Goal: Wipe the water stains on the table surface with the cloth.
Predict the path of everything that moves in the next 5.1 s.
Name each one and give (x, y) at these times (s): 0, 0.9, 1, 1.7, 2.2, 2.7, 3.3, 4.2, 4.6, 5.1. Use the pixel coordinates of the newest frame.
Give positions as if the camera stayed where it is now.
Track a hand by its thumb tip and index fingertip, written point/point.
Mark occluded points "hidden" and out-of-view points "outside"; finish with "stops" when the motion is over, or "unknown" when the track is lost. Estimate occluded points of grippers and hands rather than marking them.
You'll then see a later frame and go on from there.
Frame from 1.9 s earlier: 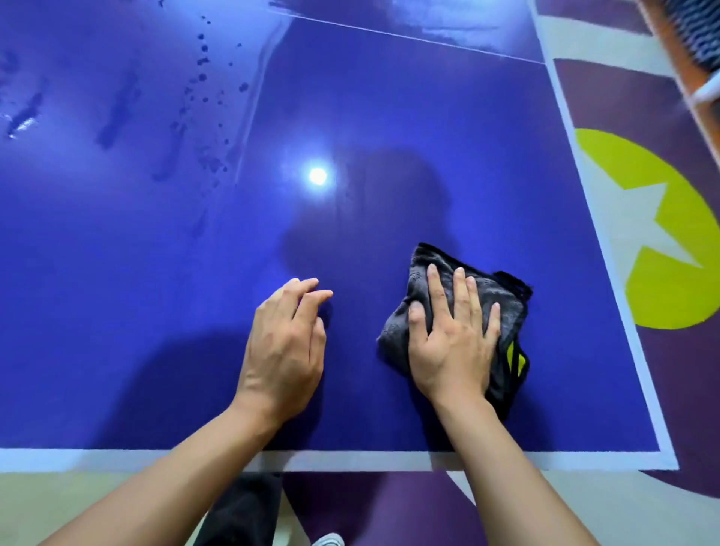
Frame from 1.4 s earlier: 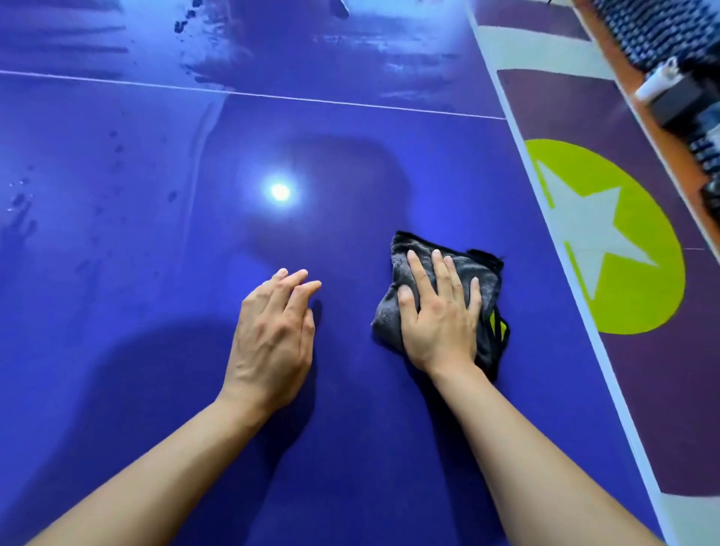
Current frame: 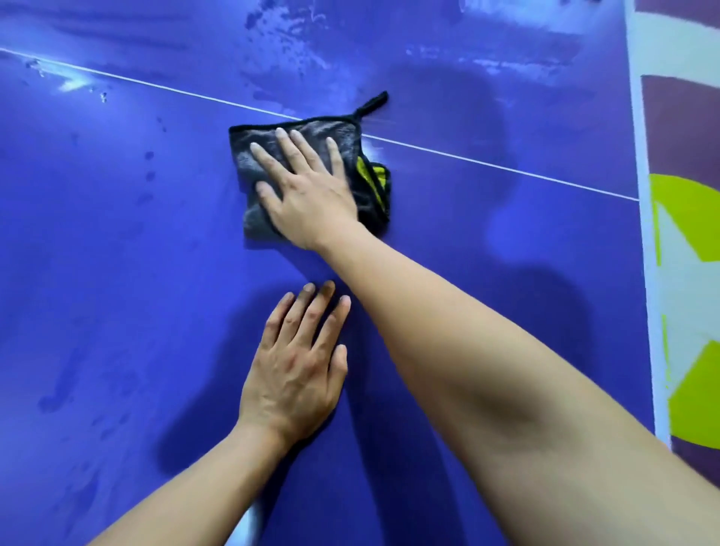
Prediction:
dark gray and yellow cleaning cloth: (309, 180) (620, 277) (592, 281) (286, 281) (641, 400) (610, 425) (221, 424) outside outside outside
left hand: (336, 345)/(336, 297) (331, 348)/(334, 304) (314, 362)/(316, 319) outside/(288, 500) outside/(286, 498) outside/(289, 506) outside outside outside outside
right hand: (265, 186)/(259, 147) (592, 254)/(617, 230) (559, 254)/(587, 230) (237, 284)/(245, 238) (610, 375)/(634, 339) (565, 399)/(595, 355) (157, 439)/(171, 380) outside/(616, 521) outside/(284, 509) outside

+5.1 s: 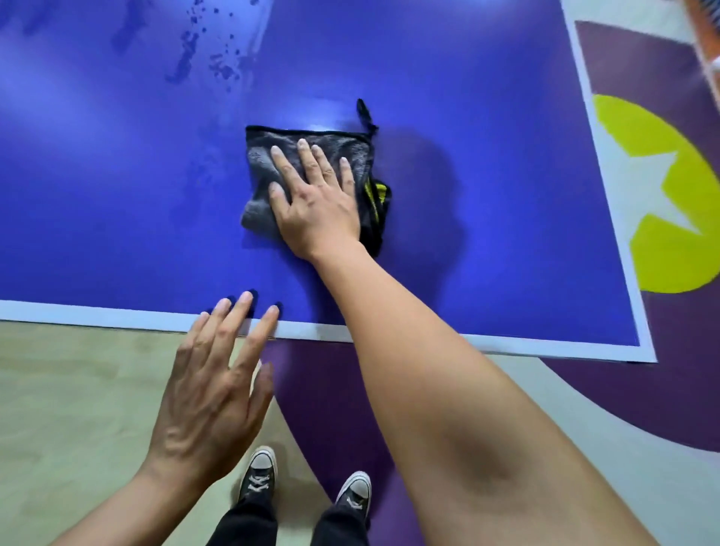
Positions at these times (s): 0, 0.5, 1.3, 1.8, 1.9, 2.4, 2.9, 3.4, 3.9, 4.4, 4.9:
dark gray and yellow cleaning cloth: (315, 189) (605, 279) (255, 253) (300, 274) (387, 280) (615, 321) (395, 304) (185, 281) (232, 142) outside outside
left hand: (263, 362)/(266, 307) (307, 368)/(298, 321) (120, 373)/(145, 332) (201, 383)/(211, 343) (264, 382)/(273, 337) (368, 380)/(358, 329) (169, 374)/(164, 322) (45, 360)/(76, 316) (75, 209)/(98, 174) (115, 50)/(115, 23) (112, 50)/(114, 19)
right hand: (275, 187)/(278, 149) (578, 258)/(592, 229) (203, 256)/(214, 210) (258, 282)/(265, 237) (351, 283)/(360, 241) (596, 302)/(615, 273) (358, 301)/(369, 255) (137, 279)/(147, 232) (191, 132)/(206, 96) outside outside

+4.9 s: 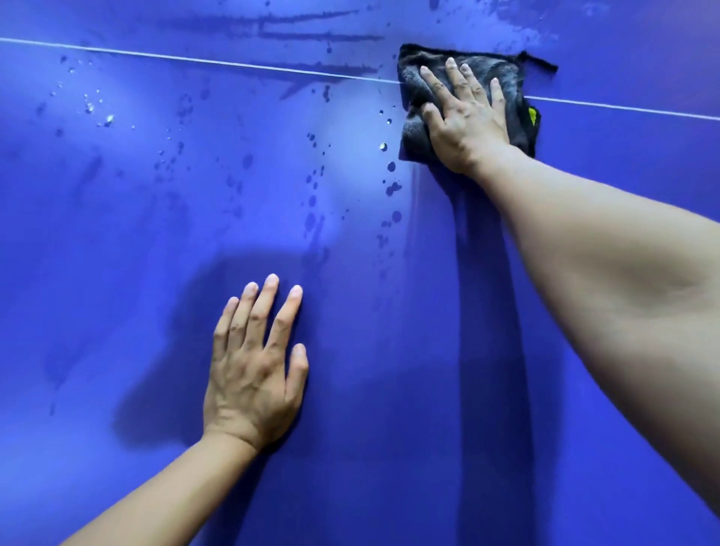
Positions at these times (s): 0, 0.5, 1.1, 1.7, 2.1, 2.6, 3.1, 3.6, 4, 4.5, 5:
dark gray and yellow cleaning cloth: (465, 108) (406, 311) outside outside (347, 290) (370, 105) (288, 172) (219, 444) outside (140, 538) (207, 224)
left hand: (294, 344)/(289, 290) (290, 350)/(287, 292) outside outside (161, 332)/(168, 287) (169, 326)/(176, 275) (164, 319)/(173, 273) (65, 541)/(81, 468) outside outside/(20, 525) (92, 359)/(113, 317)
right hand: (428, 106)/(428, 70) (363, 310)/(365, 261) outside outside/(271, 506) (304, 284)/(315, 236) (328, 97)/(340, 64) (242, 168)/(244, 129) (158, 453)/(170, 394) outside (92, 533)/(91, 476) (158, 222)/(166, 179)

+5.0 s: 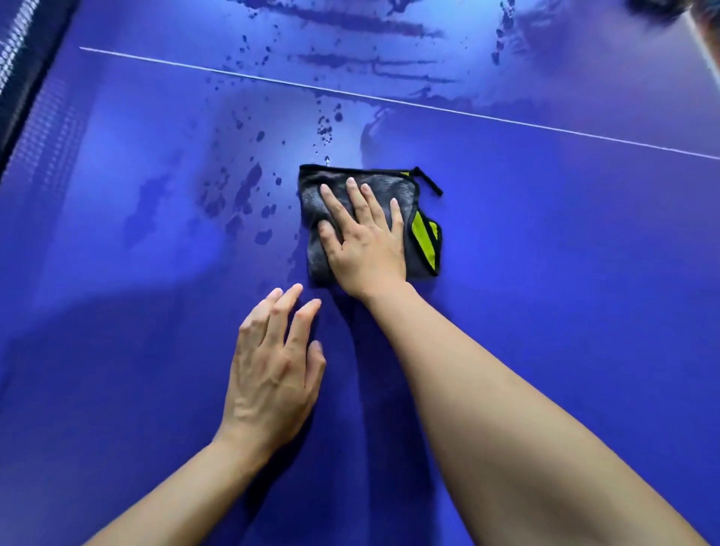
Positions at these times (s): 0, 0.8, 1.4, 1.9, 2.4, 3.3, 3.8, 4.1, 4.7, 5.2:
dark gray and yellow cleaning cloth: (366, 225) (556, 166) (547, 180) (359, 203) (639, 270) (338, 315) (537, 332) (690, 396) (435, 436) (407, 477)
left hand: (307, 341)/(306, 306) (410, 305)/(400, 271) (409, 304)/(400, 268) (397, 407)/(394, 359) (408, 410)/(399, 361) outside/(349, 527) outside/(345, 523) outside/(348, 522) outside outside
right hand: (326, 224)/(328, 187) (528, 149)/(535, 128) (518, 174)/(526, 148) (335, 215)/(327, 181) (616, 260)/(623, 235) (305, 331)/(303, 285) (510, 330)/(520, 295) (662, 381)/(676, 354) (396, 441)/(408, 393) (370, 493)/(375, 439)

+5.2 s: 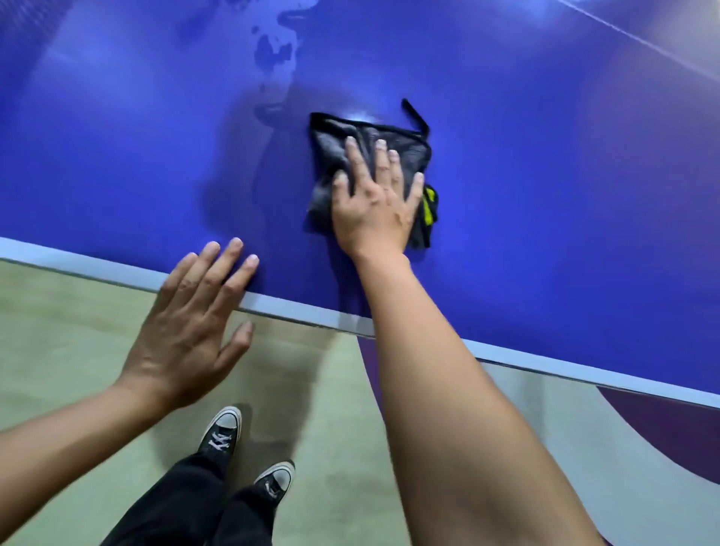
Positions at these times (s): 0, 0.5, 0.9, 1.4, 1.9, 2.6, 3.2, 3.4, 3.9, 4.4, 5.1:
dark gray and yellow cleaning cloth: (372, 180) (582, 306) (443, 285) (215, 246) (260, 106) outside outside (233, 15) (144, 199) (38, 183) outside
left hand: (248, 320)/(247, 259) (259, 322)/(250, 259) (252, 325)/(255, 260) (36, 233)/(76, 199) (101, 75)/(124, 45) outside outside outside (33, 117)/(51, 91) outside outside
right hand: (340, 177)/(352, 142) (559, 286)/(579, 268) (411, 270)/(435, 240) (177, 238)/(208, 196) (218, 92)/(250, 62) outside outside (198, 10)/outside (87, 211)/(97, 157) outside outside

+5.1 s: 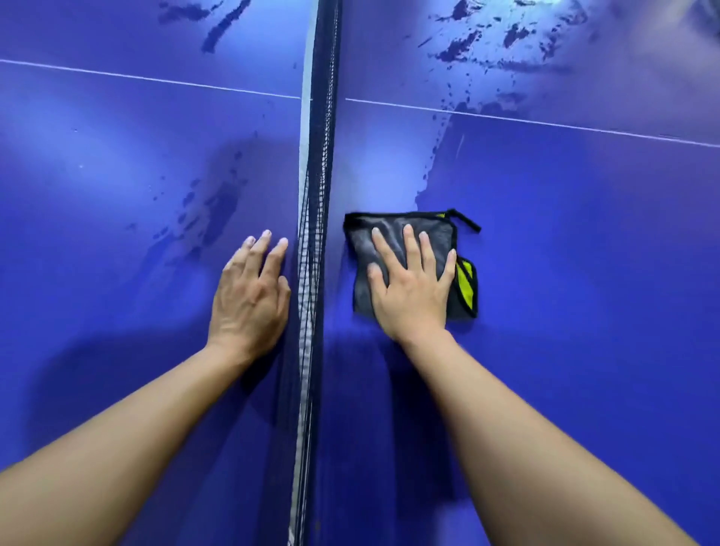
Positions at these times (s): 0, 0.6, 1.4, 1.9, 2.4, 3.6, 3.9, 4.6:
dark gray and yellow cleaning cloth: (409, 265) (359, 126) (364, 257) (367, 493) (447, 449) (602, 160) (410, 138) (627, 207)
left hand: (279, 277)/(276, 246) (291, 259)/(288, 226) (283, 249)/(275, 222) (259, 431)/(251, 380) (359, 421)/(364, 355) (429, 283)/(418, 248) (425, 284)/(418, 246) (432, 284)/(416, 247)
right hand: (377, 268)/(381, 233) (321, 132)/(322, 109) (322, 270)/(323, 237) (322, 513)/(320, 457) (410, 455)/(416, 402) (576, 151)/(583, 137) (389, 143)/(387, 118) (603, 200)/(609, 181)

